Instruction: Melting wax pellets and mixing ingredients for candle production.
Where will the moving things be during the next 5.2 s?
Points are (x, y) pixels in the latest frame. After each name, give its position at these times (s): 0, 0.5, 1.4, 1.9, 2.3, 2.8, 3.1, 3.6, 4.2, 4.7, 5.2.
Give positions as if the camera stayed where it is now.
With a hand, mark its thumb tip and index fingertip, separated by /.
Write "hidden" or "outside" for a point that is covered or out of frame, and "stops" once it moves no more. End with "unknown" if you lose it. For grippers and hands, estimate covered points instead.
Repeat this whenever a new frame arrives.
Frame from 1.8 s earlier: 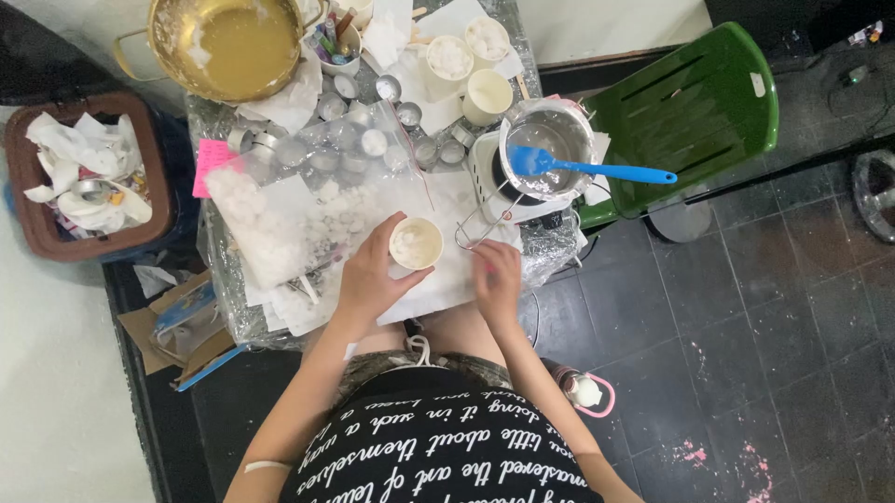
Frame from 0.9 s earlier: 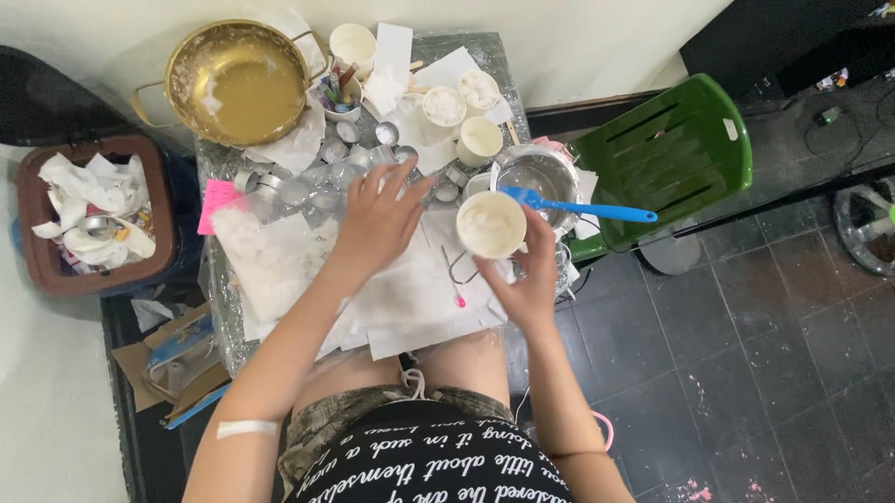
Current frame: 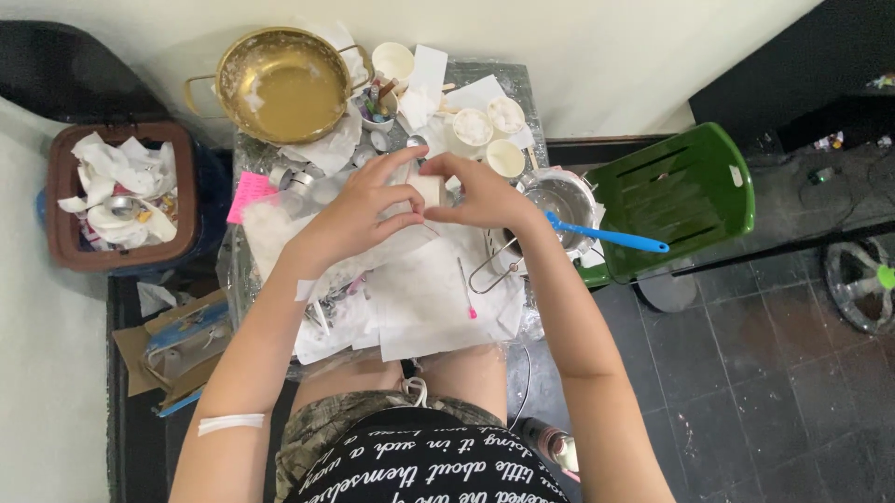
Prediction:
white paper cup with a little wax: (425, 193) (423, 183) (509, 181) (482, 235) (446, 146) (520, 152) stops
white paper cup of wax chunks: (470, 130) (470, 130) (470, 130) (470, 130) (470, 130) (476, 132) (478, 133) (470, 118) (479, 254) (486, 256) (468, 224)
clear zip bag of white wax: (329, 231) (327, 228) (333, 238) (360, 229) stops
left hand: (420, 224)/(414, 215) (422, 217)/(413, 207) (434, 221)/(433, 209) (481, 288)/(471, 194) (455, 176)/(430, 112) (502, 188)/(520, 135) (470, 160)/(477, 103) (467, 149)/(467, 90) (480, 295)/(494, 192) (478, 293)/(486, 226) (486, 261)/(455, 194)
right hand: (429, 217)/(423, 170) (424, 191)/(429, 162) (535, 145)/(499, 146) (526, 211)/(496, 203) (606, 138)/(610, 115) (600, 142)/(612, 113) (645, 220)/(656, 201) (641, 287)/(647, 278) (452, 299)/(492, 226) (465, 291)/(485, 224) (456, 265)/(497, 173)

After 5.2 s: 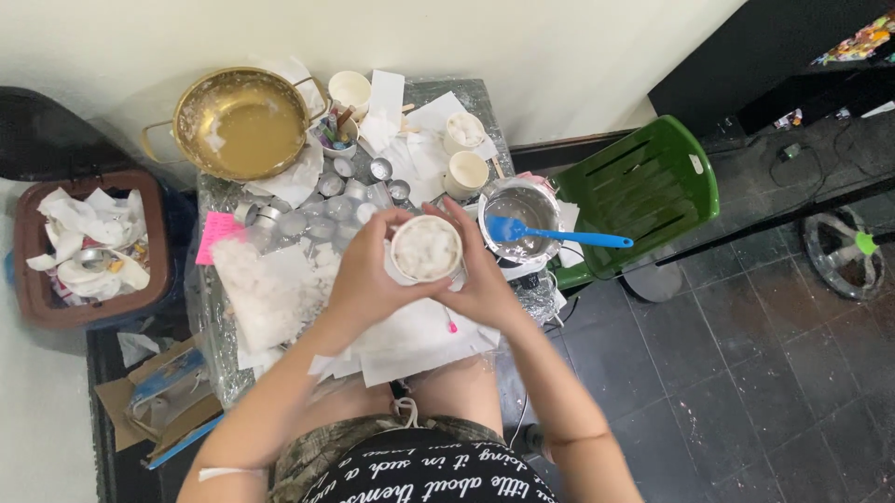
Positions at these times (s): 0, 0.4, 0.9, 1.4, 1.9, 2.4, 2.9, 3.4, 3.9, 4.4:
white paper cup of wax chunks: (425, 249) (432, 125) (437, 152) (424, 144) stops
white paper cup of wax chunks: (464, 133) (474, 133) (470, 118) (424, 193) (433, 267) (481, 230) (434, 204) (401, 198) (401, 212) (404, 203)
clear zip bag of white wax: (298, 268) (298, 268) (298, 268) (298, 268) (298, 268) (298, 268) (298, 262) (298, 258) (300, 259) (325, 247)
left hand: (446, 284)/(408, 221) (444, 148)/(417, 84) (445, 181)/(426, 115) (430, 226)/(403, 166) (445, 311)/(430, 238) (419, 244)/(423, 211) (395, 244)/(394, 233) (390, 237)/(390, 225) (388, 228)/(384, 219) (334, 222)/(321, 189)
right hand: (417, 289)/(448, 196) (471, 135)/(493, 84) (469, 141)/(470, 89) (420, 237)/(436, 152) (417, 317)/(443, 238) (465, 267)/(485, 198) (423, 239)/(434, 180) (400, 234)/(406, 173) (398, 247)/(382, 198) (395, 224)/(390, 191)

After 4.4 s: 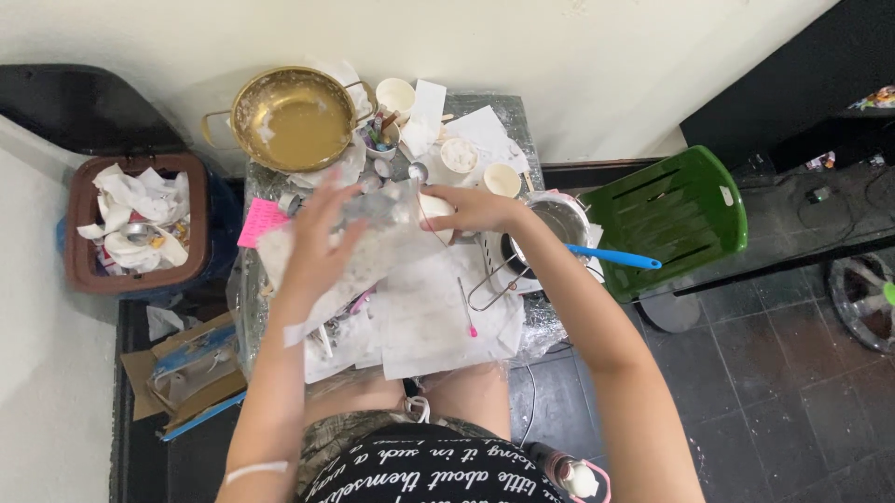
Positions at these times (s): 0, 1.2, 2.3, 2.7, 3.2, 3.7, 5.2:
white paper cup of wax chunks: (432, 210) (408, 214) (420, 216) (413, 212) (414, 201) (412, 216) (414, 201)
left hand: (368, 222)/(359, 189) (374, 224)/(377, 217) (373, 216)/(379, 205) (366, 214)/(371, 200) stops
right hand: (424, 228)/(420, 197) (418, 246)/(407, 195) (442, 242)/(412, 212) (407, 248)/(422, 183) (413, 238)/(422, 170) (412, 249)/(401, 196) (416, 218)/(417, 178)

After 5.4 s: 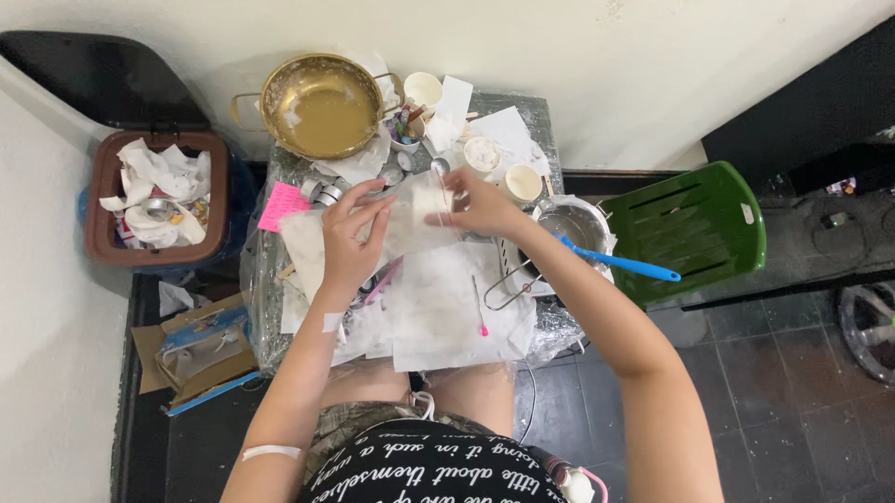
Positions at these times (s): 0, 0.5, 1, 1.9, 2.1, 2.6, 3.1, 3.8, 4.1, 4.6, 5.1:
white paper cup of wax chunks: (481, 156) (481, 156) (481, 156) (481, 156) (481, 156) (481, 156) (480, 152) (492, 145) (472, 220) (474, 259) (473, 260)
white paper cup of wax chunks: (432, 205) (465, 190) (539, 162) (532, 170) (533, 172) (530, 182) stops
left hand: (387, 211)/(394, 198) (386, 209)/(391, 196) (397, 220)/(402, 204) (406, 232)/(411, 209) (407, 233)/(411, 211) (409, 233)/(411, 214) (424, 246)/(424, 219) (427, 248)/(425, 219) (478, 256)/(450, 199) (474, 299)/(461, 234) (480, 296)/(451, 213)
right hand: (432, 223)/(446, 185) (485, 166)/(467, 169) (578, 148)/(534, 144) (521, 199)/(536, 181) (527, 191)/(537, 179) (604, 71)/(599, 81) (485, 172)/(490, 132) (485, 177)/(494, 115) (456, 256)/(480, 188) (463, 300)/(488, 240) (455, 293)/(484, 235)

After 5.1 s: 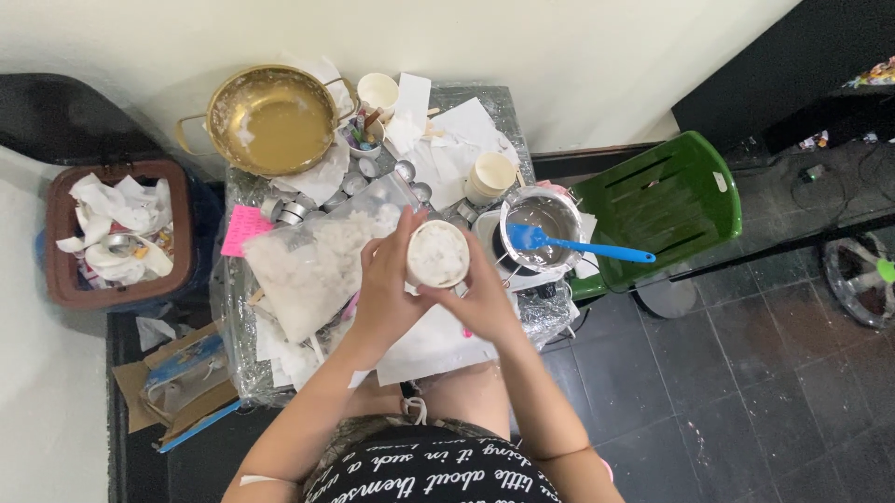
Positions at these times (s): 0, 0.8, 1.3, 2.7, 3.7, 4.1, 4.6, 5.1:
white paper cup of wax chunks: (436, 254) (404, 209) (406, 214) (407, 202) (414, 189) (417, 195) (395, 204) (408, 197)
left hand: (449, 290)/(407, 210) (269, 260)/(243, 242) (327, 261)/(268, 222) (395, 182)/(399, 179) (381, 165)/(385, 164) (382, 167)/(386, 163) (373, 167)/(377, 161) (373, 168)/(377, 162)
right hand: (423, 289)/(447, 227) (413, 234)/(399, 197) (406, 243)/(397, 201) (405, 241)/(407, 178) (417, 222)/(416, 156) (415, 226)/(402, 171) (399, 231)/(393, 180) (412, 219)/(403, 175)

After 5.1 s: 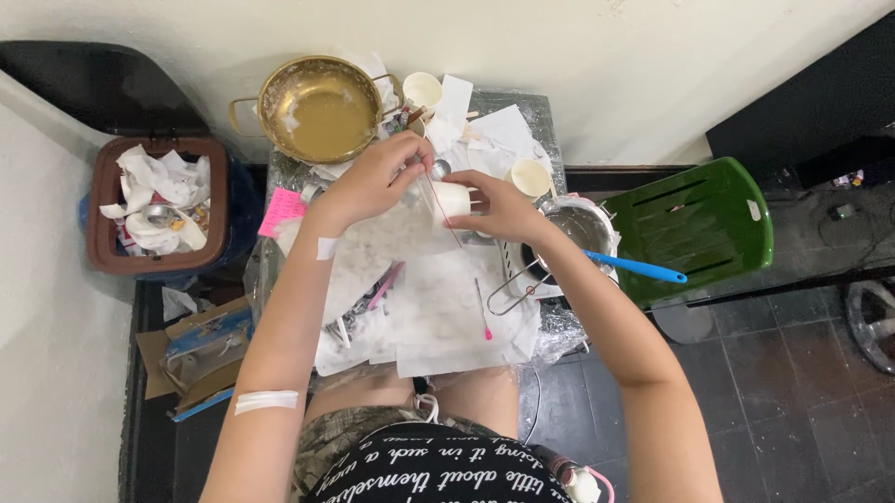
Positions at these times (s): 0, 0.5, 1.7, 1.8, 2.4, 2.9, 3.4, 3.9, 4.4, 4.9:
white paper cup of wax chunks: (449, 203) (450, 204) (465, 190) (473, 193) (447, 249) (441, 330) stops
clear zip bag of white wax: (369, 246) (370, 245) (368, 254) (368, 257) (375, 265) stops
thin metal tool with pink tip: (481, 309) (481, 309) (481, 309) (481, 309) (481, 309) (483, 324) (479, 324) (461, 333) (447, 344) (446, 339)
left hand: (421, 171)/(425, 166) (423, 180)/(426, 173) (416, 187)/(418, 181) (419, 195)/(423, 189) (467, 279)/(442, 229) (455, 356)/(427, 311) (448, 348)/(420, 300) (453, 351)/(423, 305) stops
right hand: (450, 225)/(445, 180) (449, 223)/(444, 184) (481, 207)/(477, 170) (493, 213)/(487, 170) (488, 289)/(523, 235) (485, 347)/(501, 331) (501, 342)/(505, 336) (481, 324)/(476, 325) (454, 347)/(453, 349) (460, 338)/(459, 338)

